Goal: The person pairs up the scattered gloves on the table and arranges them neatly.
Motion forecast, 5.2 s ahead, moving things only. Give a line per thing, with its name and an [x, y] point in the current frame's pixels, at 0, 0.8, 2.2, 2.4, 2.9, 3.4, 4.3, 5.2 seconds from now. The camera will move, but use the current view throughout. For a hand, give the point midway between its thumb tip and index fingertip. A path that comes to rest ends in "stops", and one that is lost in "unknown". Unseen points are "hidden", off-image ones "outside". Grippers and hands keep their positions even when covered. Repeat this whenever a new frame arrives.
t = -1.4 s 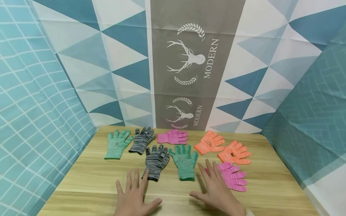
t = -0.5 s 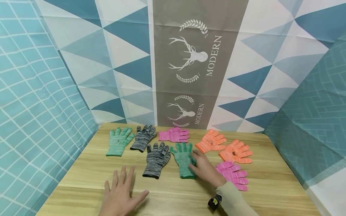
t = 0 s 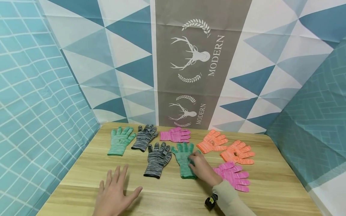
green knit glove: [185, 161] [187, 161] [181, 188] stops
left hand: [130, 177] [127, 176] [127, 166] [126, 163] [120, 146] [115, 138] [117, 142] [110, 142]
right hand: [185, 163] [185, 164] [179, 196] stops

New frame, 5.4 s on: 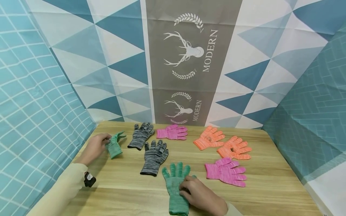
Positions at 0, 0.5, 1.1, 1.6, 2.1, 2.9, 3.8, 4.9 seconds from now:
light green knit glove: [114, 145] [114, 146] [130, 149] [147, 158] [163, 167] [176, 173] [175, 175] [179, 181]
left hand: [105, 140] [105, 140] [120, 144] [139, 153] [155, 161] [169, 168] [169, 200] outside
right hand: [176, 195] [177, 195] [178, 187] [182, 182] [182, 181] [178, 184] [177, 195] [179, 210]

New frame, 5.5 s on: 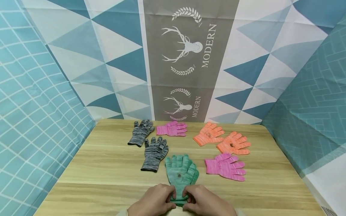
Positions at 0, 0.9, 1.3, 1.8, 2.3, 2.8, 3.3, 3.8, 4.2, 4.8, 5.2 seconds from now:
left hand: [173, 207] [173, 208] [173, 208] [175, 205] [162, 174] [161, 169] [166, 167] [160, 165] [161, 166] [179, 195] [185, 208]
right hand: [178, 207] [182, 210] [182, 209] [181, 209] [181, 210] [181, 210] [181, 210] [181, 211] [181, 212] [181, 206] [190, 175]

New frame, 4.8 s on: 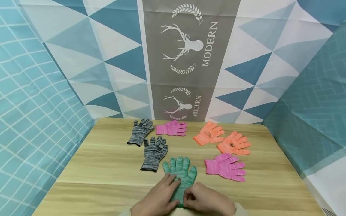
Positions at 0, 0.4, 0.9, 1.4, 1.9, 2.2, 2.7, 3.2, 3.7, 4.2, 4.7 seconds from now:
left hand: [179, 195] [184, 209] [183, 211] [184, 212] [184, 212] [184, 212] [184, 211] [184, 211] [185, 211] [183, 212] [178, 192]
right hand: [181, 207] [190, 175] [192, 173] [191, 172] [184, 170] [181, 170] [176, 172] [171, 170] [169, 173] [171, 175] [177, 188]

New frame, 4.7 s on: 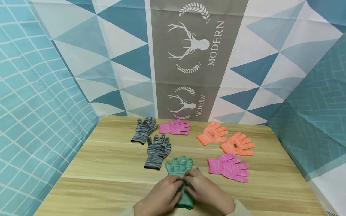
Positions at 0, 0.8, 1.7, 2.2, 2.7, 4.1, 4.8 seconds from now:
green knit glove: [182, 180] [182, 181] [182, 180] [182, 181] [182, 180] [162, 193] [144, 197]
light green knit glove: [182, 178] [182, 179] [181, 179] [181, 179] [181, 179] [162, 192] [144, 194]
left hand: [181, 191] [180, 190] [178, 189] [178, 189] [179, 190] [160, 209] [143, 208]
right hand: [180, 186] [177, 191] [176, 190] [176, 190] [178, 190] [161, 209] [143, 214]

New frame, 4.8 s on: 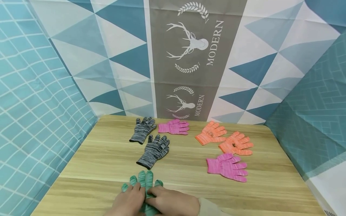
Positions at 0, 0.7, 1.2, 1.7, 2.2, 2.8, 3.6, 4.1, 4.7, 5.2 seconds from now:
green knit glove: [143, 197] [131, 194] [123, 184] [117, 175] [110, 167] [110, 156] [111, 145] [114, 137] [116, 132] [118, 128]
light green knit glove: [143, 194] [131, 193] [123, 182] [117, 173] [110, 165] [110, 154] [111, 143] [114, 136] [116, 131] [118, 127]
left hand: [142, 208] [133, 204] unknown
right hand: [141, 214] [136, 212] [149, 207] [155, 206] [155, 206] [155, 207] [155, 207] [155, 207] [153, 207] [152, 207]

